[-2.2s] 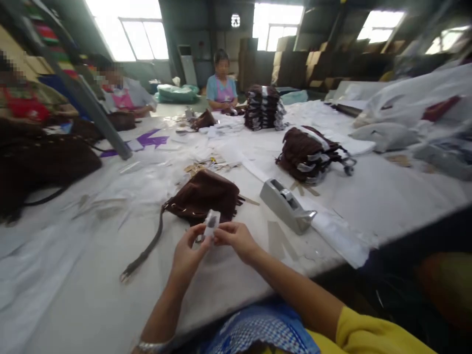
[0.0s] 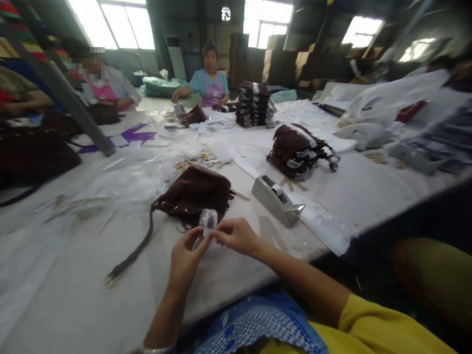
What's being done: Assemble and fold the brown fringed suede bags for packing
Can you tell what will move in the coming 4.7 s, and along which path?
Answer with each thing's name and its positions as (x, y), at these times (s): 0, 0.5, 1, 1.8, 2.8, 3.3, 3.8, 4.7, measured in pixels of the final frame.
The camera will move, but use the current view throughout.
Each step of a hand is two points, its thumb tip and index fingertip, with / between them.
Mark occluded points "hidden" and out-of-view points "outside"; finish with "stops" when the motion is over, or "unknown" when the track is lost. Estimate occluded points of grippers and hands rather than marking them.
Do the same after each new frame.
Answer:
coiled strap in plastic wrap: (209, 221) (221, 219) (218, 224) (203, 223) (192, 237) (193, 257) (193, 257) hidden
brown strap with buckle: (134, 256) (134, 256) (134, 256) (134, 256) (134, 256) (119, 271) (153, 250) (132, 284)
right hand: (208, 233)/(210, 239) (210, 245)/(217, 244) (209, 240)/(214, 240) (209, 231)/(206, 230) (206, 243)/(204, 242) (249, 213)/(245, 208) (158, 241)/(147, 246) (143, 276)/(150, 282)

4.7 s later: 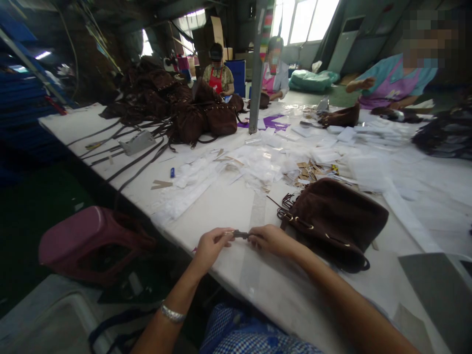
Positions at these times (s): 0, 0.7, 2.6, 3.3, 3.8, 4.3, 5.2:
brown strap with buckle: (240, 234) (244, 235) hidden (249, 233) (250, 236) (249, 237) (251, 242)
small clear plastic sleeve: hidden hidden (186, 164) (224, 228) (240, 246) (240, 247) (233, 234)
left hand: (233, 233)/(235, 230) (242, 233)/(240, 233) (187, 160)/(187, 160) (223, 222)/(215, 218) (248, 243)/(249, 239) (249, 246)/(249, 240) (229, 230)/(230, 227)
right hand: (251, 238)/(251, 246) (242, 236)/(239, 241) unknown

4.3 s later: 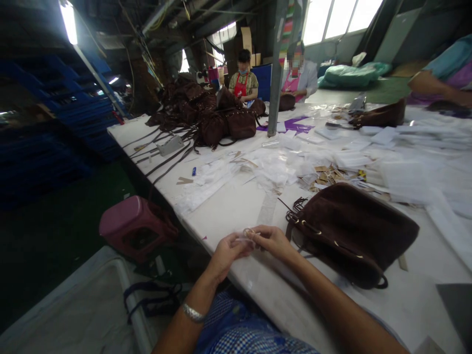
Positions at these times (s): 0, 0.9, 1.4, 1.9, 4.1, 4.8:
small clear plastic sleeve: (242, 240) (238, 229) (240, 230) (240, 229) hidden hidden
left hand: (249, 240)/(251, 236) (234, 224)/(235, 222) (240, 227)/(243, 225) (239, 225)/(242, 223) unknown

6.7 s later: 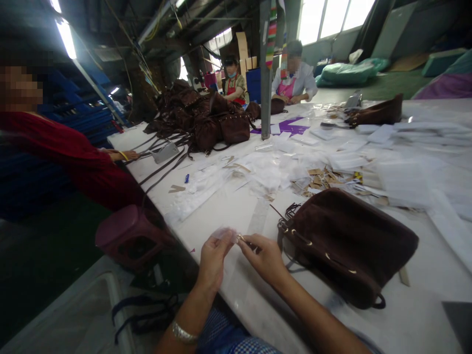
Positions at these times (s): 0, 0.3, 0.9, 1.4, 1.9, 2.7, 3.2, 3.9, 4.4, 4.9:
brown strap with buckle: (249, 244) (247, 245) (249, 244) (233, 242) (235, 245) (240, 244) stops
small clear plastic sleeve: (226, 236) (227, 237) (229, 238) (214, 234) (221, 237) (219, 236) (220, 238) (222, 240) (222, 239) (229, 234)
left hand: (232, 232)/(230, 229) (227, 230)/(228, 228) (233, 234)/(231, 228) (225, 232)/(225, 230) (227, 236)/(232, 234) (227, 237)/(228, 231) (227, 239)/(229, 233) (235, 244)/(236, 239) (230, 240)/(232, 239) (240, 244)/(242, 238)

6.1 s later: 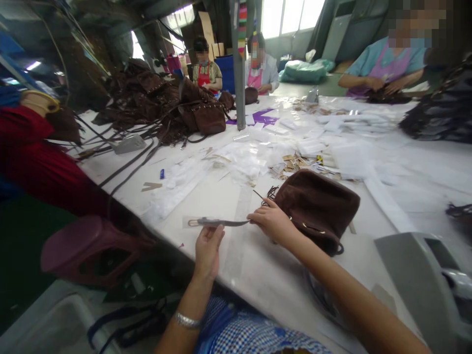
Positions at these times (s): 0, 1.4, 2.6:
brown strap with buckle: (225, 222) (233, 218) (212, 243)
small clear plastic sleeve: (206, 222) (220, 215) (200, 248)
left hand: (222, 226)/(216, 223) (219, 216)/(221, 213) (186, 259)/(196, 245)
right hand: (252, 221)/(247, 222) (257, 223)/(255, 221) (216, 244)/(211, 243)

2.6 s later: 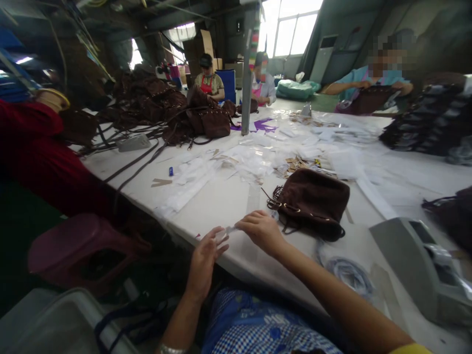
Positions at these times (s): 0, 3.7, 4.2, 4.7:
brown strap with buckle: (235, 227) hidden hidden (275, 245)
small clear plastic sleeve: (225, 231) hidden hidden (275, 260)

